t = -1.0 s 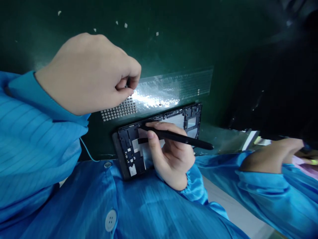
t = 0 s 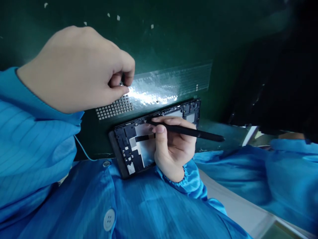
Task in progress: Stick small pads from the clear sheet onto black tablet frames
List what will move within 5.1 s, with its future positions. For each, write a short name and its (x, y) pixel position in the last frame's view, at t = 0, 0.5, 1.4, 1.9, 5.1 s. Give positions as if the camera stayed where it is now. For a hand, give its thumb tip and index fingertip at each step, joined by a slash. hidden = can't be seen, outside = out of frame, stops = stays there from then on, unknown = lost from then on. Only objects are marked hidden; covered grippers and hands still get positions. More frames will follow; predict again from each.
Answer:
black tweezers: (186, 131) (166, 83) (224, 118) (196, 87) (221, 171)
left hand: (134, 79)/(118, 83) (122, 83)/(115, 84) unknown
right hand: (157, 129)/(163, 124) (139, 108)/(140, 99) (192, 112)/(196, 110) (159, 105)/(161, 95) (202, 161)/(204, 161)

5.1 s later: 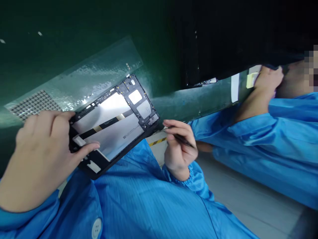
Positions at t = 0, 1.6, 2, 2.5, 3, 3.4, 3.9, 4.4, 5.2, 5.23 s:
black tweezers: (180, 138) hidden (157, 85) (13, 50) (18, 55) (84, 108) (87, 129) (16, 62) (103, 123) (103, 126)
clear sheet of small pads: (77, 86) (77, 86) (77, 86) (79, 93) (77, 93) (74, 91) (79, 92) (73, 95) (79, 93) (78, 92)

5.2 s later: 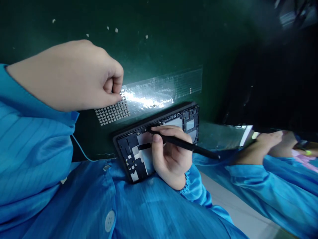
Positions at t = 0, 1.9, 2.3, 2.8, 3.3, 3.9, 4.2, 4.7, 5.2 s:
black tweezers: (183, 144) (180, 64) (152, 69) (230, 124) (240, 91) (183, 70) (241, 149) (228, 163) (211, 172)
clear sheet of small pads: (150, 96) (151, 97) (152, 96) hidden hidden (150, 99) (162, 94) stops
black tablet frame: (157, 143) (157, 143) (157, 143) (157, 143) (157, 143) (157, 143) (166, 142) (177, 145) (190, 148)
left hand: (126, 90)/(103, 93) (118, 97)/(106, 94) (133, 97)/(109, 95) unknown
right hand: (154, 138)/(160, 132) (144, 100)/(145, 94) (130, 96)/(129, 92) (197, 118)/(202, 115) (175, 107)/(178, 102) (160, 92)/(160, 85) (221, 146)/(225, 144) (202, 156)/(209, 155) (198, 166)/(196, 172)

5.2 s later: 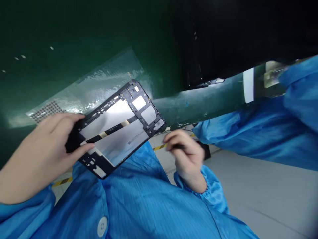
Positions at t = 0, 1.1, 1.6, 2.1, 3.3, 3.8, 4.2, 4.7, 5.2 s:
black tweezers: (178, 146) hidden hidden hidden hidden hidden hidden (85, 87) (29, 96)
clear sheet of small pads: (88, 92) (88, 92) (88, 92) (88, 92) (86, 96) (69, 98) (68, 107) (82, 100) (88, 98)
black tablet frame: hidden hidden hidden hidden hidden hidden (118, 113) (91, 146) (91, 146)
left hand: (97, 147)/(84, 118) outside unknown
right hand: (165, 145)/(162, 151) outside unknown

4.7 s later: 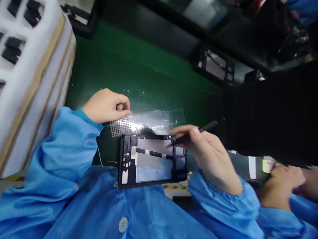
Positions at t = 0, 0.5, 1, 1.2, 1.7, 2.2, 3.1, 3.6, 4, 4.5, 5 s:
black tweezers: (195, 132) (155, 119) (149, 110) (149, 112) (165, 150) (185, 154) (154, 116) (152, 113) (170, 149) (175, 138) (152, 115)
left hand: (128, 113)/(125, 112) (129, 118)/(129, 117) (129, 118)/(129, 117) (130, 117)/(129, 116) (132, 121)/(128, 115) (141, 123)/(135, 125) (132, 119)/(132, 120) stops
right hand: (190, 127)/(174, 136) (140, 127)/(137, 126) (136, 122)/(136, 119) (134, 123)/(137, 118) (152, 150)/(154, 146) (171, 156)/(173, 152) (142, 124)/(140, 120) (137, 123)/(141, 119) (158, 147)/(160, 144) (151, 138)/(152, 132) (137, 127)/(142, 120)

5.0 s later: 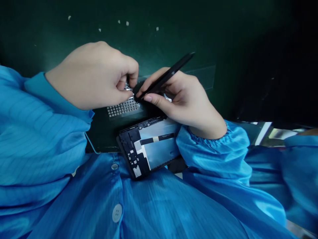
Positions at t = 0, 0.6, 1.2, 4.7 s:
black tweezers: (165, 77) (232, 118) (176, 82) (240, 95)
right hand: (136, 106)/(144, 90) (205, 112)/(205, 113) (153, 102)/(150, 96) (183, 105)/(182, 99)

